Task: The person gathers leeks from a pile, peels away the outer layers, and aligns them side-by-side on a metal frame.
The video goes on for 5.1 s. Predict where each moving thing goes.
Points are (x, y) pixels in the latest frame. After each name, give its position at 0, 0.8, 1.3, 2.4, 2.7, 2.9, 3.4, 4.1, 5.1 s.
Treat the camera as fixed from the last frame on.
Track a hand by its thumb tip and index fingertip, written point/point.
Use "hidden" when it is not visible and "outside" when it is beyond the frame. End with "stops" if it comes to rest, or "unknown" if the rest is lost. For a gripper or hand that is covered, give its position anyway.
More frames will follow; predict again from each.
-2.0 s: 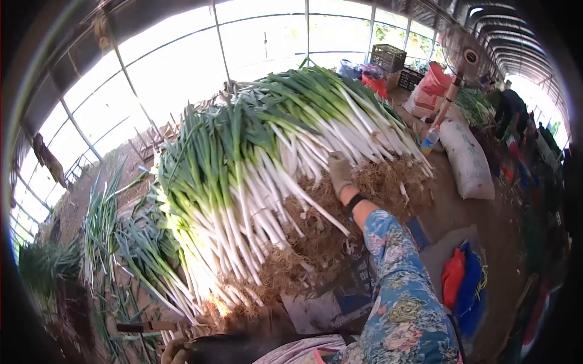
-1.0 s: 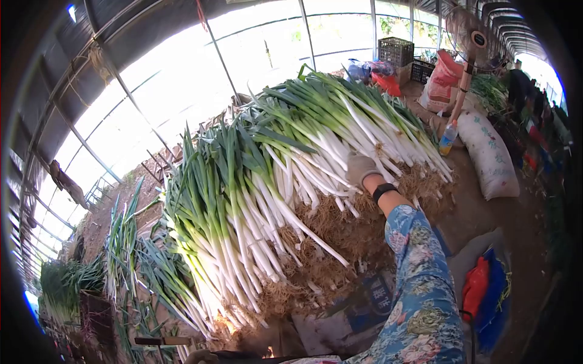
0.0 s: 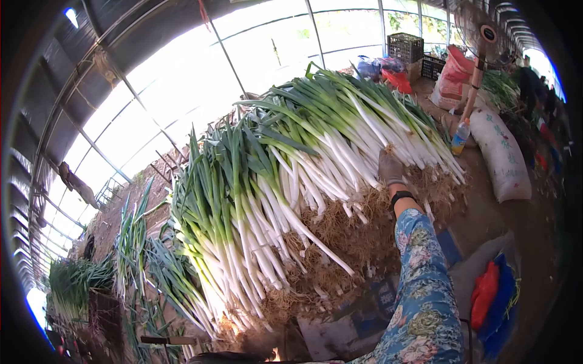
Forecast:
pair of leeks: (363, 123) (286, 202) (273, 224) (282, 223) (283, 235) (282, 240) (281, 258) (243, 283) (198, 348)
single long leek: hidden (286, 185) (272, 209) (269, 209) (270, 217) (262, 227) stops
left hand: outside/(201, 363) (258, 322)/(251, 303) (257, 323)/(256, 297) (250, 313)/(242, 302) (257, 313)/(257, 305) (271, 327)/(273, 316) (270, 336)/(272, 319) outside/(226, 357) outside
right hand: (383, 162)/(383, 154) (274, 269)/(283, 255) (286, 248)/(280, 244) (291, 241)/(287, 242) (291, 242)/(288, 242) (294, 241)/(288, 246) (297, 244)/(285, 247) (267, 252)/(258, 253) (222, 296)/(219, 290)

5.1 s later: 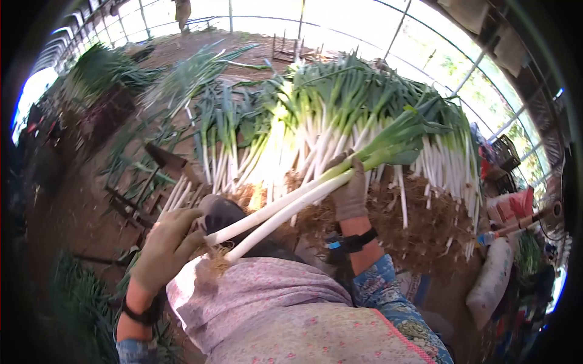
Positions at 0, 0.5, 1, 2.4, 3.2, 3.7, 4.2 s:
pair of leeks: (335, 173) (347, 179) (354, 178) (345, 190) (331, 201) (331, 201) (317, 206)
left hand: (198, 236)/(198, 214) (246, 255)/(247, 244) (243, 258)/(248, 241) (236, 249)/(246, 241) (243, 280)/(254, 264) (241, 286)/(254, 270) (230, 295)/(241, 275)
right hand: (353, 157)/(349, 153) (355, 162)/(349, 159) (353, 164)/(347, 161) (374, 187)/(363, 174) (351, 180)/(347, 181) (350, 174)/(345, 172) (354, 162)/(344, 160)

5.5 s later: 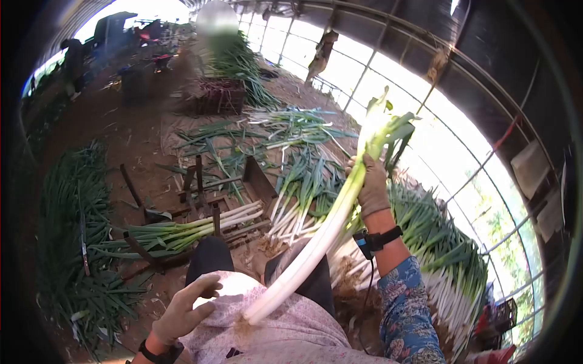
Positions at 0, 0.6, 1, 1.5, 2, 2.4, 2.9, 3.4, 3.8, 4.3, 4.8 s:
pair of leeks: (346, 198) (176, 118) (167, 123) (72, 98) (78, 162) (89, 185) (70, 212) (84, 216) (97, 184) (110, 178) (132, 181)
long green leek leaf: hidden hidden hidden (55, 228) (77, 261) (94, 280) hidden hidden hidden hidden hidden
left hand: (216, 307)/(216, 280) (171, 311)/(174, 303) (162, 321)/(166, 315) (113, 288)/(115, 269) (68, 244)/(70, 244) (47, 251)/(49, 248) (52, 268)/(39, 260) (49, 247)/(52, 241) unknown
right hand: (366, 153)/(359, 153) (198, 123)/(192, 113) (158, 142)/(148, 139) (77, 104)/(79, 90) (77, 183)/(77, 161) (100, 201)/(100, 172) (104, 203)/(95, 183) (102, 222)/(97, 199) (109, 196)/(104, 182) (131, 183)/(120, 164) (148, 180)/(136, 170)

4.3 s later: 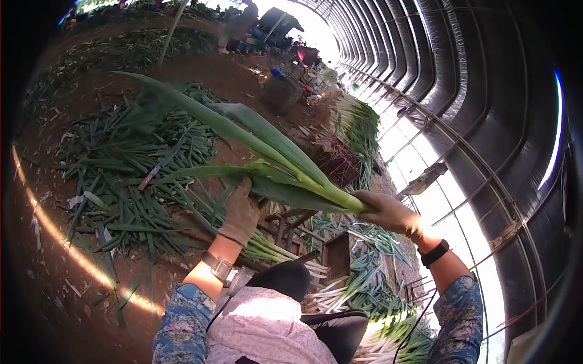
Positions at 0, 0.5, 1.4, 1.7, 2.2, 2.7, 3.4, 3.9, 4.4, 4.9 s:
pair of leeks: (337, 197) (326, 201) (328, 143) (306, 191) (299, 229) (291, 239) (293, 248) (297, 246) (290, 240) (283, 239)
left hand: (247, 175)/(255, 169) (241, 198)/(239, 199) (268, 205)/(268, 202) (311, 207)/(311, 205) (273, 225)/(278, 212) (262, 229)/(268, 223) (256, 232)/(263, 229) (279, 244)/(278, 237) (277, 245)/(276, 238) (249, 214)/(246, 215)
right hand: (360, 219)/(351, 196) (348, 218)/(338, 202) (330, 154)/(330, 139) (298, 194)/(296, 185) (281, 221)/(281, 219) (291, 241)/(292, 231) (303, 256)/(306, 250) (306, 256)/(309, 250) (310, 261)/(314, 255) (309, 261)/(314, 256)

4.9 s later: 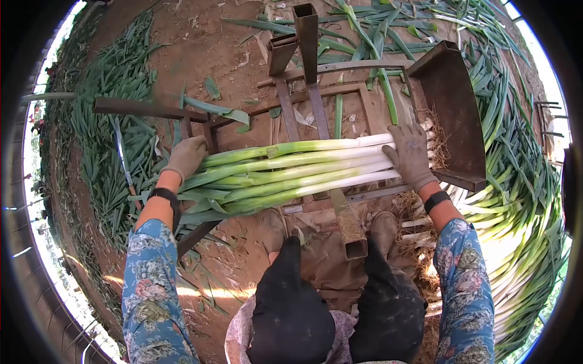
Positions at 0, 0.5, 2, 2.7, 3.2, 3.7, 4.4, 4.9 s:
pair of leeks: (287, 153) (281, 151) (421, 189) outside stops
single long leek: hidden hidden (484, 347) (484, 347) (492, 349) (507, 322) (507, 306) (507, 306)
left hand: (204, 147)/(205, 148) (171, 174)/(180, 164) (281, 166)/(286, 134) (356, 312)/(374, 286) outside/(465, 361) (462, 355)/(461, 351) outside outside
right hand: (385, 148)/(391, 130) (385, 147)/(391, 129) (401, 172)/(409, 151) (489, 354)/(487, 352) (493, 360)/(492, 358) (504, 352)/(504, 351) outside outside

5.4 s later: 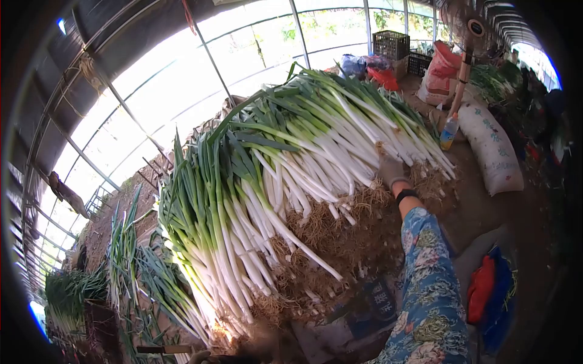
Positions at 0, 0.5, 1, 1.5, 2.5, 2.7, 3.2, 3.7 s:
pair of leeks: (355, 120) (320, 130) (312, 165) (308, 169) (279, 226) (284, 228) (276, 229) (217, 304)
left hand: (208, 362)/(212, 356) outside/(217, 363) outside/(231, 359) outside/(230, 356) (278, 319)/(289, 315) (281, 318)/(294, 314) (276, 324)/(289, 320) outside/(224, 363)
right hand: (382, 166)/(382, 158) (352, 178)/(355, 161) (326, 203)/(339, 188) (313, 208)/(316, 192) (280, 291)/(290, 261) (290, 254)/(296, 240) (288, 252)/(285, 245) (236, 282)/(227, 288)

